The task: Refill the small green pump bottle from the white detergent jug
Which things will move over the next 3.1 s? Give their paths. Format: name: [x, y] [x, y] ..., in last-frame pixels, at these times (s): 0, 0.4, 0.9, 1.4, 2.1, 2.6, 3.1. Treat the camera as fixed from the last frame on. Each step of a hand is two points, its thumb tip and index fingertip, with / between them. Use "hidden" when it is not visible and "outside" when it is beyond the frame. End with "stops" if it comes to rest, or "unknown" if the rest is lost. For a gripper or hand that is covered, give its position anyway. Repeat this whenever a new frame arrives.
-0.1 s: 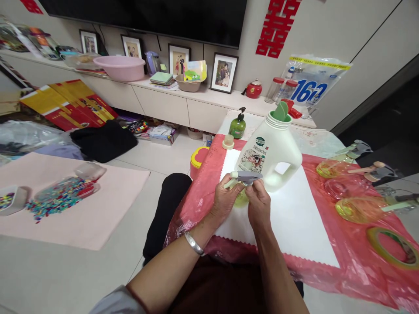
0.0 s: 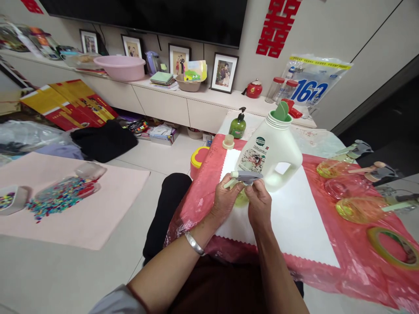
yellow spray bottle with grey trigger head: [242, 192] [241, 193] [242, 192] [242, 192] [240, 193] [237, 194] [281, 200]
left hand: [246, 183]/[243, 176] [244, 182]/[242, 177] [247, 182]/[243, 178] [246, 184]/[243, 177] [244, 182]/[244, 177] [219, 197]/[228, 191] [221, 202]/[229, 201]
right hand: [247, 185]/[244, 183] [243, 185]/[247, 182] [244, 185]/[245, 183] [245, 186]/[245, 184] [242, 185]/[245, 183] [240, 188]/[247, 186] [292, 196]/[293, 190]

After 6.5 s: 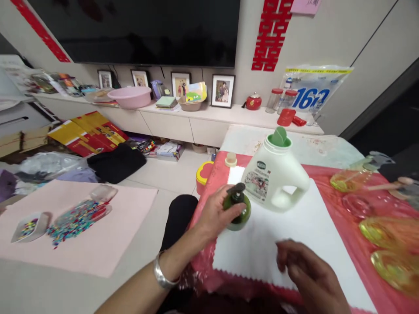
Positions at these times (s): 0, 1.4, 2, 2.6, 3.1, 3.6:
small green pump bottle: [236, 210] [246, 229] [247, 229] [248, 231] [244, 213] [244, 214]
black pump head with tube: [237, 193] [251, 218] [250, 216] [346, 232] [287, 238] [286, 239]
left hand: [244, 201]/[241, 190] [257, 241]/[249, 213] [258, 241]/[250, 213] [258, 250]/[247, 212] [258, 230]/[238, 196] [256, 231]/[236, 198]

